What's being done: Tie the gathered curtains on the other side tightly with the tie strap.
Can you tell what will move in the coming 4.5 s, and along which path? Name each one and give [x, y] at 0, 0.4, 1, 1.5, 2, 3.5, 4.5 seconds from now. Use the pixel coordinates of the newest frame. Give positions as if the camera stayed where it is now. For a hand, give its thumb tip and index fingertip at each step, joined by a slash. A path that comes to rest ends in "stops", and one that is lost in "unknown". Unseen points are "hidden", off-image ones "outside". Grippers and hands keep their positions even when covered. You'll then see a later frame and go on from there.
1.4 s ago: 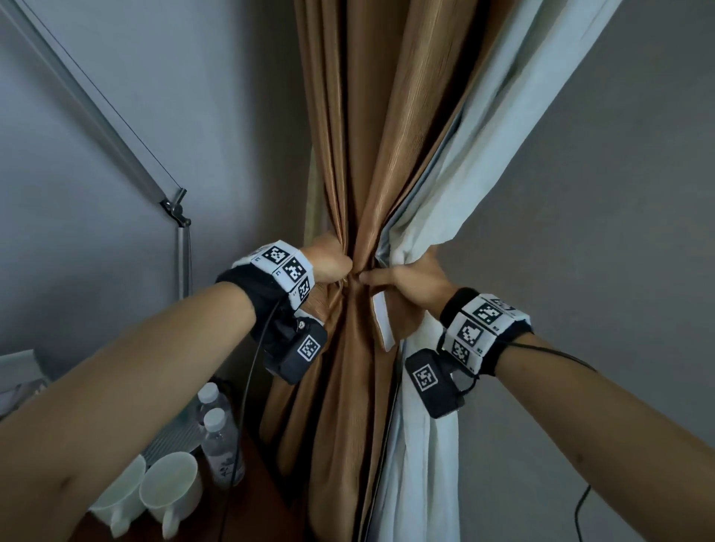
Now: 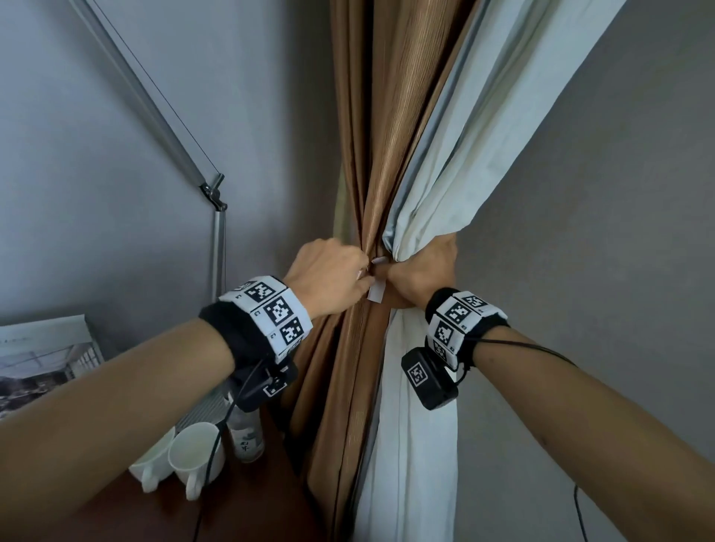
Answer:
brown curtain tie strap: [389, 288] [390, 292] [391, 294] [396, 297] [389, 288] [387, 268] [391, 282]
gathered brown and white curtains: [391, 240] [393, 241] [393, 240] [395, 243] [394, 243] [404, 233] [410, 234]
left hand: [375, 273]/[353, 279] [381, 253]/[371, 275] [372, 269]/[374, 277] [371, 276]/[378, 280] [372, 299]/[365, 268] [391, 300]/[383, 288] [378, 308]/[377, 292]
right hand: [366, 261]/[415, 242] [367, 269]/[401, 232] [368, 266]/[413, 232] [372, 293]/[404, 245] [373, 287]/[407, 245] [403, 247]/[431, 235] [394, 257]/[422, 241]

